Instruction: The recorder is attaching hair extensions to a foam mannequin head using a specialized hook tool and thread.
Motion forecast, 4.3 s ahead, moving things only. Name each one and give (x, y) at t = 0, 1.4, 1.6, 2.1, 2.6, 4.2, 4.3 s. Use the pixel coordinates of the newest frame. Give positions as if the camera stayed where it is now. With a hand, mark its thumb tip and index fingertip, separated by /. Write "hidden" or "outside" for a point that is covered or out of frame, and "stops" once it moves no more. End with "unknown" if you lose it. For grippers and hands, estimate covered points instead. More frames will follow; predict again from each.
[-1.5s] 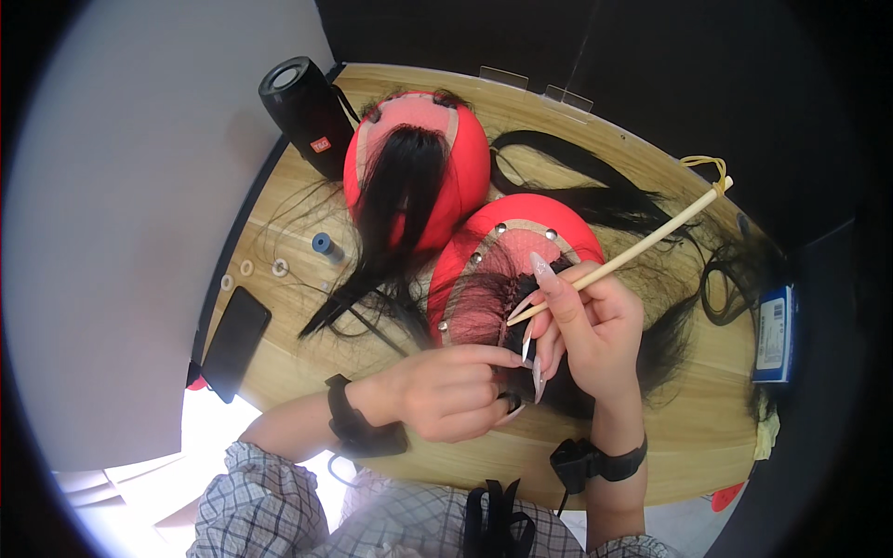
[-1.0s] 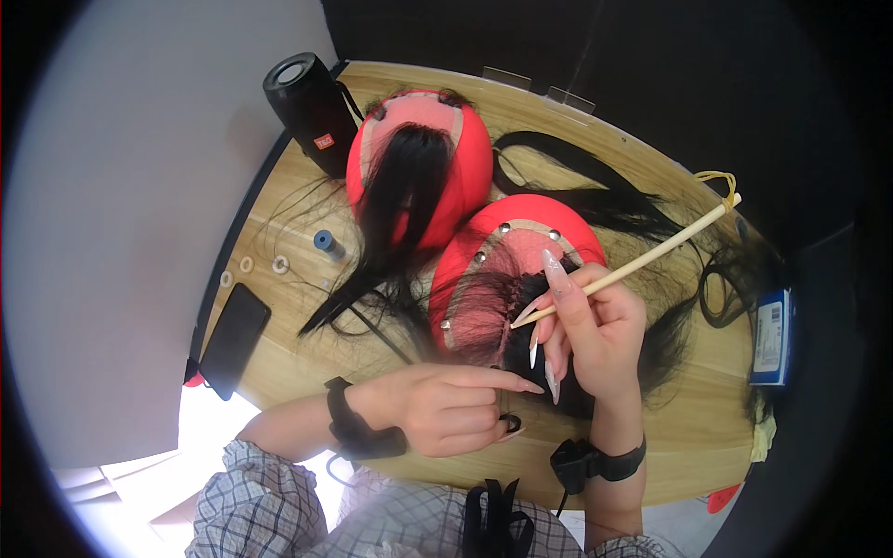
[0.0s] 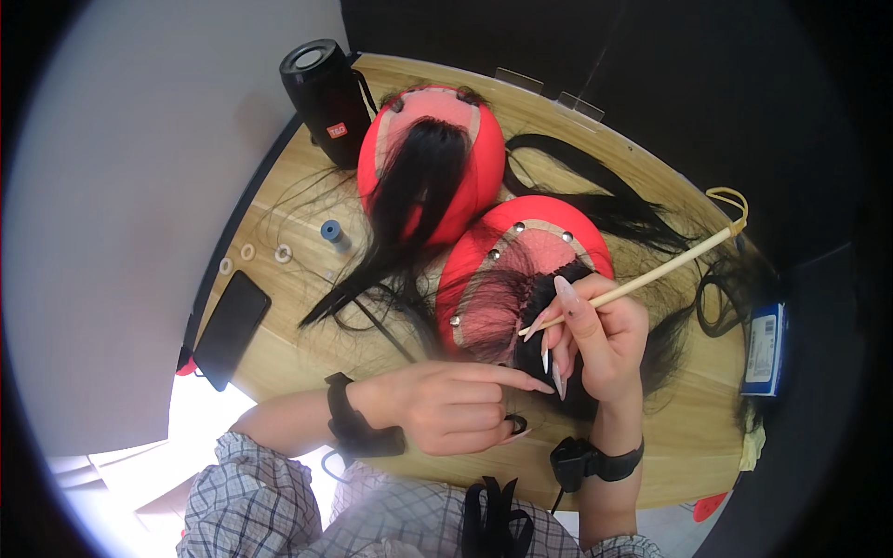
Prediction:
wooden hook tool with rubber band: (635, 283) (637, 273) (639, 274) (639, 274) (638, 274) (668, 266) (670, 267)
thin lock of black hair: (516, 423) (513, 416) (514, 415) (515, 416) (515, 406) (504, 365) (503, 362)
left hand: (509, 420)/(487, 422) (508, 422)/(496, 419) (509, 422)/(495, 418) (508, 423)/(495, 418) (509, 406)/(497, 407) (494, 374)/(483, 376) (494, 371)/(484, 372)
right hand: (568, 295)/(544, 306) (557, 301)/(551, 311) (555, 301)/(553, 311) (556, 299)/(556, 314) (579, 279)/(571, 291) (578, 293)/(573, 281) (581, 294)/(575, 281)

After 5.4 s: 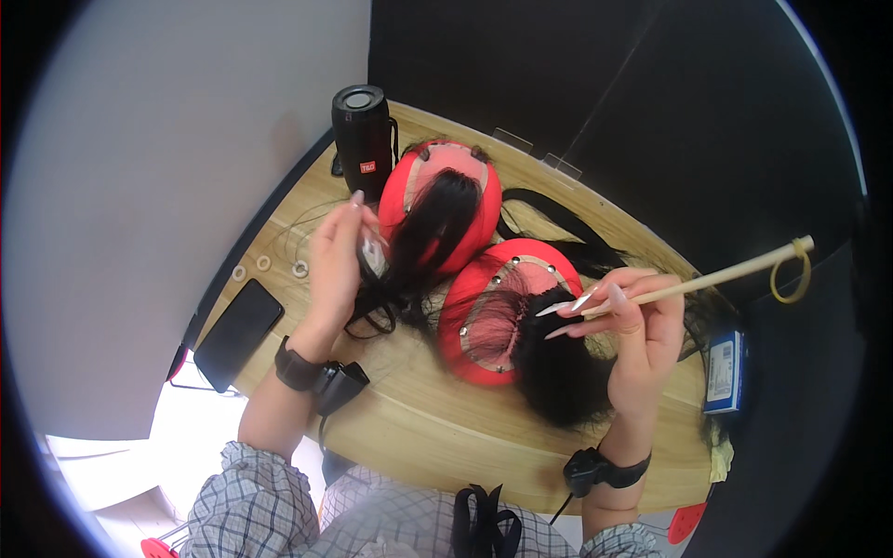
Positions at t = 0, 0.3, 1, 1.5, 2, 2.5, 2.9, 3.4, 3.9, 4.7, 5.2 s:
wooden hook tool with rubber band: (698, 283) (718, 282) (773, 293) (730, 313) (757, 336) (557, 357) (594, 335) (633, 322) (690, 318) hidden hidden
thin lock of black hair: (368, 272) (327, 251) (535, 323) (546, 294) (578, 279) (557, 231) (542, 221) hidden hidden (411, 244) (478, 175)
left hand: (361, 201)/(380, 224) (281, 190)/(305, 196) (529, 329)/(503, 350) (550, 294)/(521, 319) (571, 274)/(538, 308) (552, 246)/(539, 279) (519, 230)/(501, 262) (534, 287)/(496, 322) (571, 345)/(534, 370) (445, 155)/(438, 198) (487, 178)/(474, 221)
right hand: (622, 289)/(622, 289) (628, 292)/(633, 286) (740, 284)/(712, 289) (684, 321)/(682, 327) (729, 321)/(723, 317) (519, 326)/(521, 298) (540, 299)/(535, 300) (596, 279)/(590, 281) (665, 280)/(658, 280) (755, 487)/(778, 488) outside

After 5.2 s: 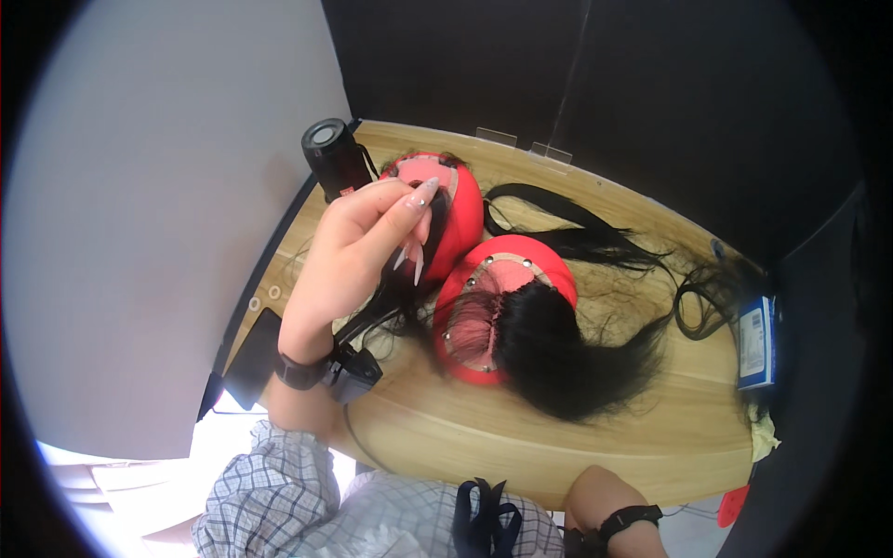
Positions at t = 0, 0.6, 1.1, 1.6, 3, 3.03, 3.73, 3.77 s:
wooden hook tool with rubber band: hidden hidden (648, 364) (638, 306) (661, 275) (642, 287) (599, 316) (598, 312)
thin lock of black hair: (416, 188) (471, 214) (517, 284) (486, 278) (384, 336) stops
left hand: (423, 190)/(423, 232) (470, 238)/(468, 263) (499, 285)/(498, 310) (433, 254)/(463, 312) (488, 382)/(489, 379) (489, 386)/(489, 382) (471, 377)/(465, 376) (471, 377)/(465, 376)

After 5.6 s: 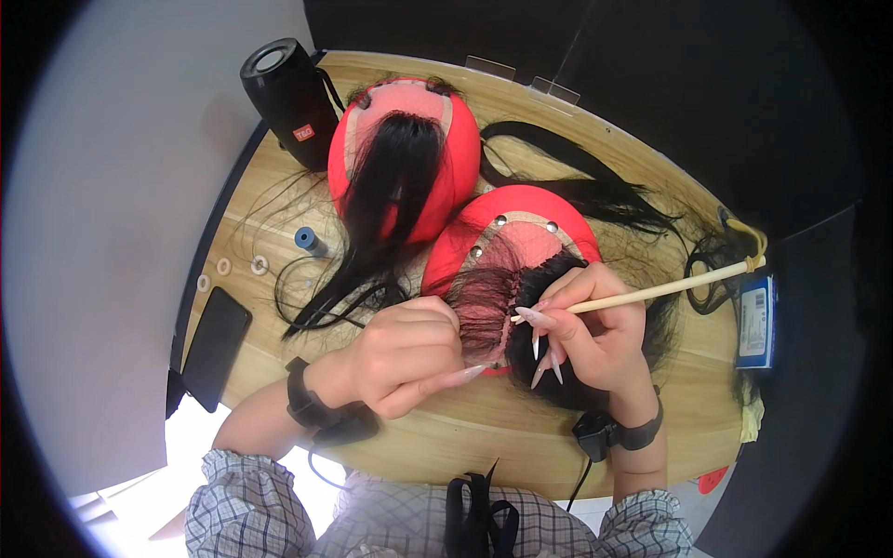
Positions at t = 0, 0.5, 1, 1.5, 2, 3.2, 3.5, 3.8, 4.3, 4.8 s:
wooden hook tool with rubber band: (639, 294) (639, 295) (637, 291) (633, 272) (636, 283) (637, 285) (640, 293) (636, 287) (634, 280) (632, 277)
thin lock of black hair: (346, 322) (347, 321) (348, 321) (349, 321) (350, 322) hidden hidden hidden hidden (480, 382)

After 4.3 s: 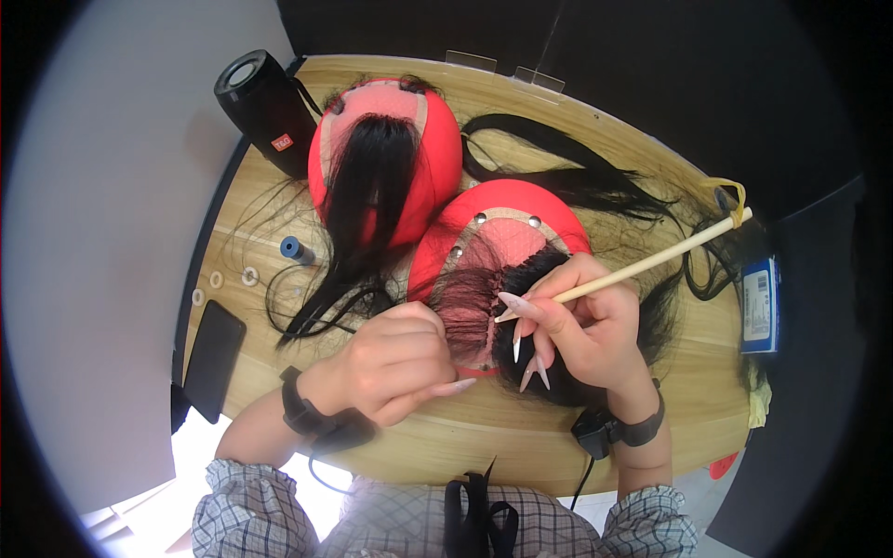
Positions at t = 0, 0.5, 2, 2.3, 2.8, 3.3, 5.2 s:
thin lock of black hair: hidden (471, 383) (344, 332) (342, 339) (339, 339) (360, 347) (497, 406)
left hand: (452, 382)/(446, 378) (471, 400)/(463, 387) (462, 359)/(465, 349) (463, 362)/(456, 362) (457, 375)/(451, 371) (470, 390)/(466, 389) (492, 412)/(489, 408)

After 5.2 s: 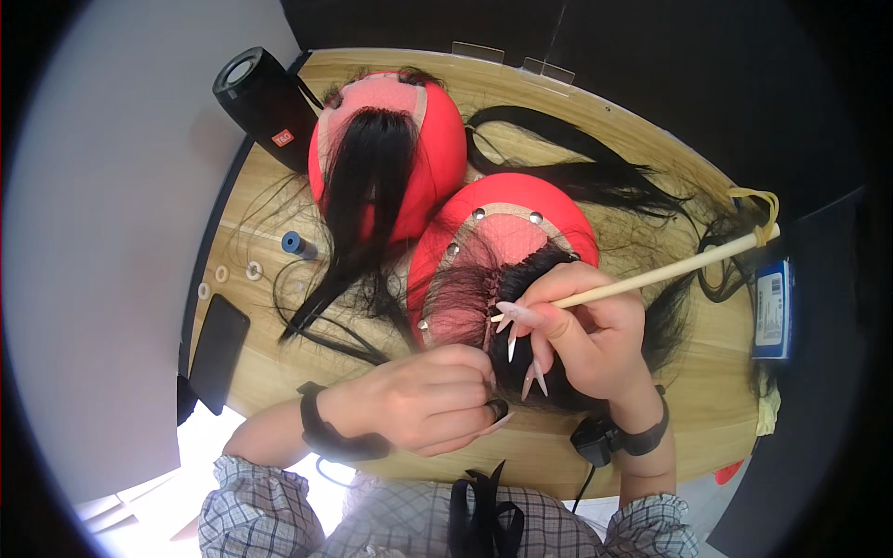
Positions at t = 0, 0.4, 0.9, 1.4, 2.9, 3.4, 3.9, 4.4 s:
wooden hook tool with rubber band: (636, 282) (639, 286) (646, 324) (639, 308) (638, 306) (639, 288) (636, 268) (640, 289)
thin lock of black hair: (495, 409) (496, 409) (497, 410) (499, 407) (502, 451) (501, 450) (500, 447) (496, 441)
left hand: (490, 414)/(487, 410) (489, 414)/(483, 412) (491, 415)/(482, 414) (495, 413)/(486, 410) (480, 458)/(474, 451) (475, 456)/(478, 449) (478, 455)/(477, 446) (480, 444)/(477, 440)
right hand: (530, 305)/(523, 316) (525, 306)/(518, 317) (521, 318)/(526, 317) (537, 316)/(524, 314) (539, 318)/(535, 322) (540, 313)/(534, 324) (530, 311)/(535, 314) (548, 297)/(532, 303)

